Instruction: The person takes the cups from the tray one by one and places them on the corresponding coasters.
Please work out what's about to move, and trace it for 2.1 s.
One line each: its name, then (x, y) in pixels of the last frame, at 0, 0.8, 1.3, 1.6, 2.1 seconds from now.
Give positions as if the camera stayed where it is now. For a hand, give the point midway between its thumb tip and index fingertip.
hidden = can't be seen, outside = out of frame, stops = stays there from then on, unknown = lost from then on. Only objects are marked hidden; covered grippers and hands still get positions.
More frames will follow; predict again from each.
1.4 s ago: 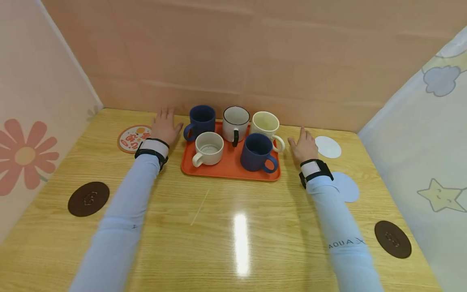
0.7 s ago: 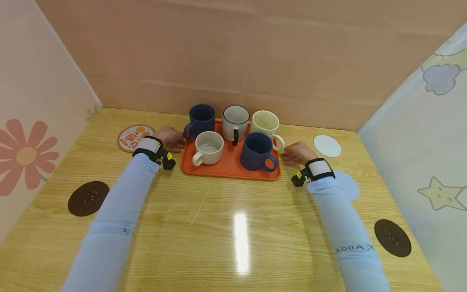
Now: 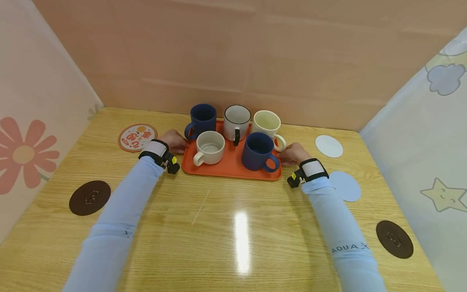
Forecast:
orange tray with mugs: (232, 152) (232, 153) (232, 154) (233, 155) (233, 162)
left hand: (190, 146) (189, 146) (189, 146) (188, 147) (186, 157)
right hand: (282, 156) (283, 158) (283, 159) (283, 159) (284, 167)

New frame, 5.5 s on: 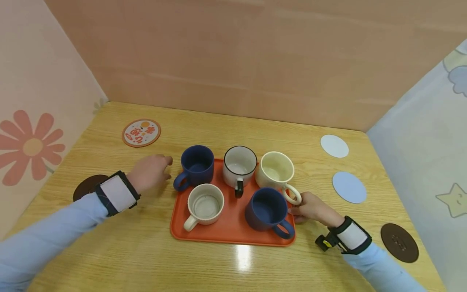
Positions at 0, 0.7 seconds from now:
left hand: (170, 173) (163, 144)

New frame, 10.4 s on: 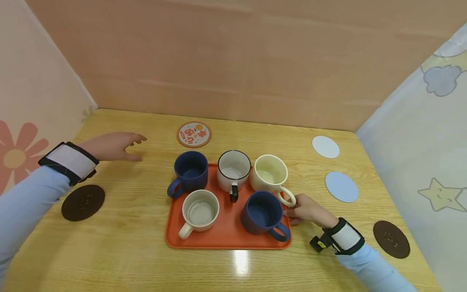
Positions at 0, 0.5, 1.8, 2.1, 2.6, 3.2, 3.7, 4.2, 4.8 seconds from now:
dark brown round coaster: (83, 203) (83, 203) (83, 203) (86, 202) (93, 200) (108, 190) (121, 181) (130, 174) (142, 163)
left hand: (144, 150) (126, 168) (93, 199) (92, 204) (93, 205) (110, 193) (123, 183) (131, 177) (144, 165)

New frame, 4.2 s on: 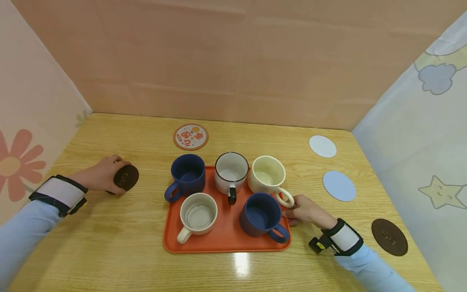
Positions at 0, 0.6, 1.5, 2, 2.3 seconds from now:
dark brown round coaster: (125, 178) (138, 167) (147, 148) (149, 140) (150, 135)
left hand: (128, 181) (140, 169) (147, 149) (148, 140) (149, 136)

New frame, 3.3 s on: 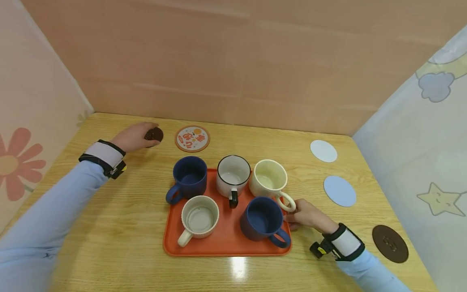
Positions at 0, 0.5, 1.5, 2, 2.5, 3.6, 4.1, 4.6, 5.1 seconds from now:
left hand: (158, 134) (160, 150) (165, 184) (168, 207) (172, 215) stops
right hand: (288, 220) (288, 220) (289, 220) (289, 221) (289, 221) (305, 188) (313, 173) (322, 160) (330, 148)

